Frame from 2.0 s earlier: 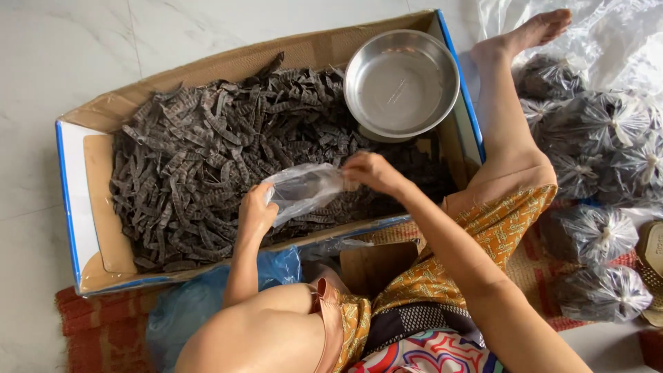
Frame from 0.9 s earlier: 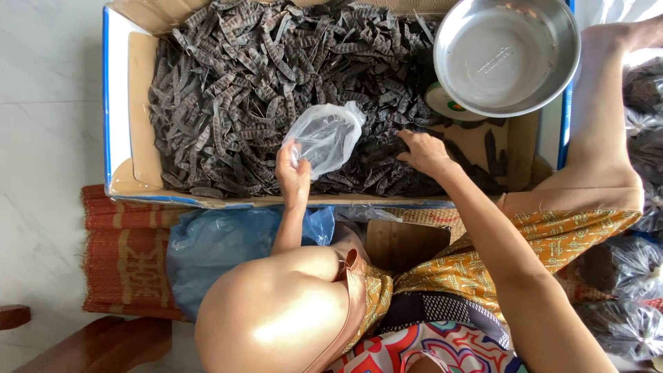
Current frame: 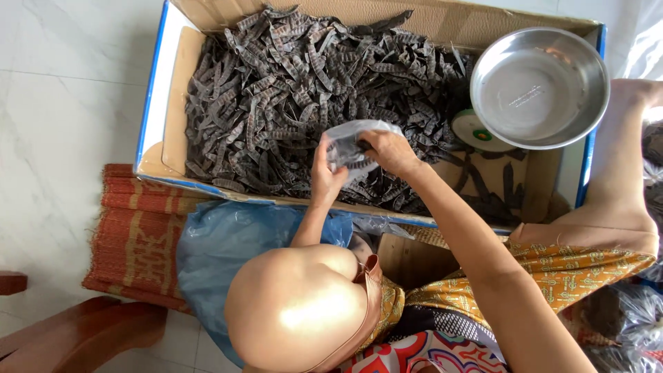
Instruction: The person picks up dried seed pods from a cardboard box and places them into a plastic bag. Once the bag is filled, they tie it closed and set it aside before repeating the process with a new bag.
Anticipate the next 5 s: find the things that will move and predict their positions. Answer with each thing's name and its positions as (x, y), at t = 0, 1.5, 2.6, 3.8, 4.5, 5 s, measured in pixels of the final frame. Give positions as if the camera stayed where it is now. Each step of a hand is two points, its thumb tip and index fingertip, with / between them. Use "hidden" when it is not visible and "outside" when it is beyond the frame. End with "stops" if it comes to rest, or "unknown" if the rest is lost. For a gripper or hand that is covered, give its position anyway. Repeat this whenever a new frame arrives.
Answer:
small clear plastic bag: (355, 145) (353, 155) (359, 151) (372, 155) stops
handful of dried seed pods: hidden (387, 169) (403, 136) hidden hidden hidden
right hand: (365, 151)/(361, 134) (382, 178)/(396, 172) (396, 153)/(399, 155) (385, 162)/(388, 149) (395, 177)/(403, 163) (415, 196)/(429, 181)

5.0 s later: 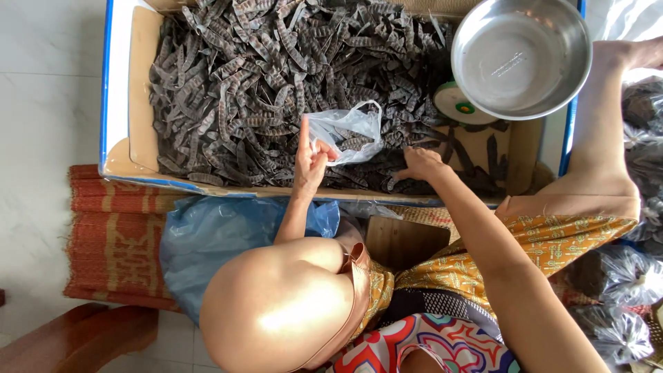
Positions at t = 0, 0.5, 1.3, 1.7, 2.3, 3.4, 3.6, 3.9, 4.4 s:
small clear plastic bag: (347, 135) (344, 137) (348, 129) (353, 139) (371, 143) (370, 158) (365, 161) (371, 154) (375, 151)
handful of dried seed pods: hidden (421, 153) (355, 127) hidden hidden hidden hidden hidden hidden
handful of dried seed pods: hidden hidden hidden hidden (421, 160) (416, 147) (367, 153) hidden hidden
left hand: (325, 151)/(301, 117) (324, 157)/(299, 118) (328, 155)/(303, 116) (330, 154)/(303, 117) (357, 165)/(331, 118) (338, 162)/(339, 141) (344, 165)/(338, 140) (338, 154)/(340, 149) (330, 150)/(333, 145)
right hand: (398, 174)/(410, 158) (420, 163)/(422, 151) (376, 123)/(371, 116) (370, 189)/(354, 181) (426, 165)/(421, 160) (411, 163)/(412, 153) (362, 174)/(361, 138) (395, 164)/(405, 149) (436, 119)/(434, 112)

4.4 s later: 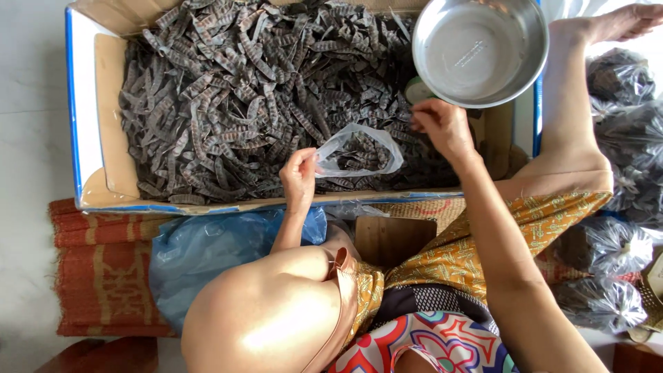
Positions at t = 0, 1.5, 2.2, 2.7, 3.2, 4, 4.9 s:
handful of dried seed pods: hidden hidden hidden hidden (431, 143) (442, 147) (349, 147)
right hand: (415, 115)/(413, 108) (417, 144)/(418, 132) (369, 151)/(368, 142) (414, 179)/(427, 154) (444, 148)/(444, 148) (450, 155)/(449, 145) (351, 160)/(343, 139)

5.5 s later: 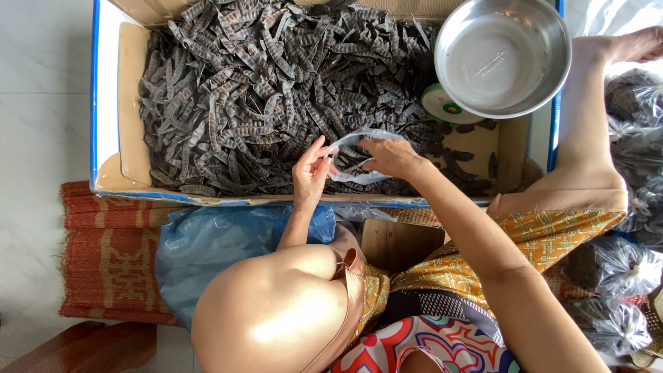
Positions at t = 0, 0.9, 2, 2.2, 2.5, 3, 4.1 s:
handful of dried seed pods: hidden hidden (408, 163) (431, 150) (413, 138) (362, 168) hidden
right hand: (366, 168)/(363, 147) (411, 151)/(412, 125) (419, 166)/(406, 157) (424, 155)/(424, 145) (398, 142)/(400, 127) (376, 182)/(364, 169) (427, 197)/(431, 163)

